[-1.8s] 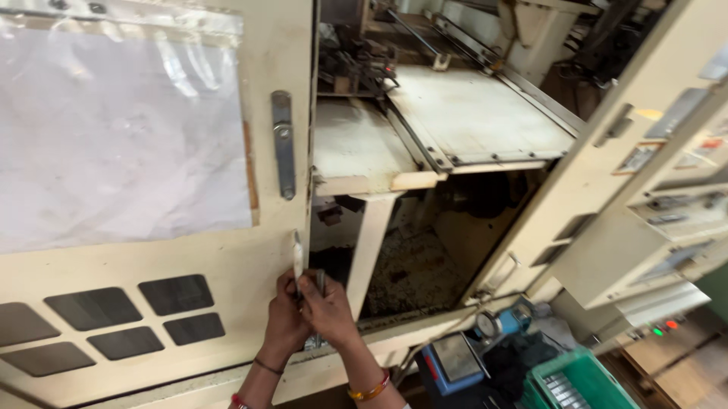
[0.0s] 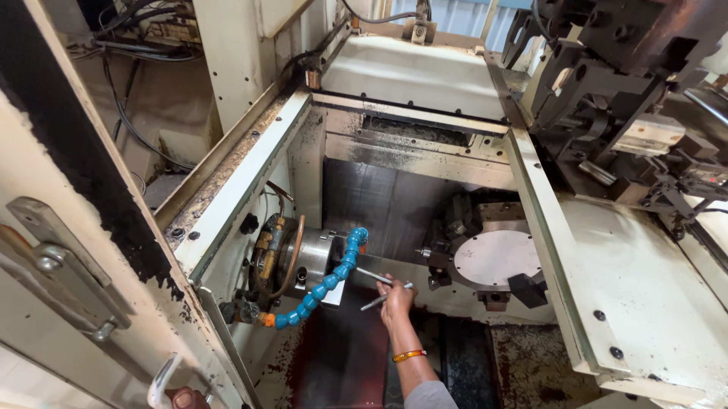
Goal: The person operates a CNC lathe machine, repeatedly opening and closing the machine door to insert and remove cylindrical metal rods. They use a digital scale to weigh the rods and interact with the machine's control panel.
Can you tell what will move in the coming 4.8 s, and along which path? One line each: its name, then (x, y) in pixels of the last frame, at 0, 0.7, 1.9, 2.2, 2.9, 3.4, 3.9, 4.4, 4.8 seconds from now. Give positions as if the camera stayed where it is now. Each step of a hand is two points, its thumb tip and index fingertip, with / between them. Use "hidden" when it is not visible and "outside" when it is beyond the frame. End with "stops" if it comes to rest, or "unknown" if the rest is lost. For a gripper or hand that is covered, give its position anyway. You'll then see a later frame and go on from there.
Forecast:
cream sliding machine door: (74, 273) (82, 287) (94, 295) (94, 232) (216, 235) (308, 221) (378, 284) (393, 326) (407, 336)
cylindrical metal rod: (374, 276) (355, 268) (358, 269) (358, 269) (358, 269) hidden hidden hidden hidden
cylindrical metal rod: (386, 298) (351, 292) (347, 316) (347, 323) hidden hidden hidden outside outside
left hand: (190, 380)/(195, 379) (191, 375)/(189, 372) (193, 365)/(202, 363) (178, 376)/(192, 374) (213, 377)/(231, 361) outside/(380, 386) outside outside outside
right hand: (394, 279)/(403, 277) (357, 268)/(375, 266) (353, 287)/(371, 274) (346, 291)/(353, 280) outside outside outside outside outside

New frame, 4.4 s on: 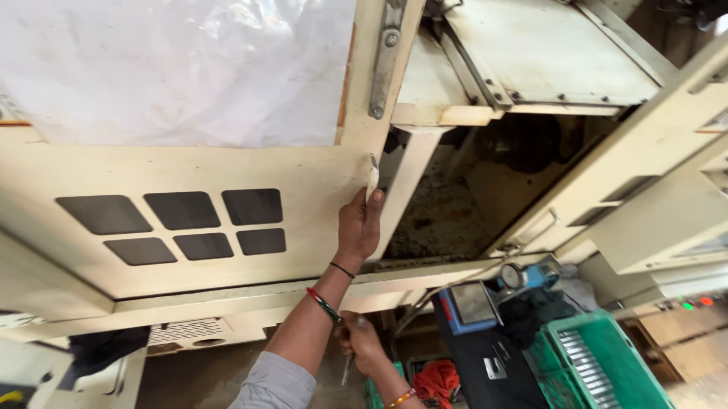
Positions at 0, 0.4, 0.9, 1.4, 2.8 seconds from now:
cream sliding machine door: (216, 153) (233, 160) (256, 170) (254, 175) (290, 189)
cylindrical metal rod: (349, 356) (395, 350) (409, 332) (423, 323) (447, 327)
left hand: (378, 193)/(381, 197) (392, 199)/(387, 203) (397, 207)/(383, 201) (392, 210)/(375, 196) (436, 336)/(440, 329)
right hand: (345, 320)/(341, 317) (411, 334)/(407, 338) (416, 331)/(423, 325) (417, 327)/(424, 316) (443, 330)/(448, 320)

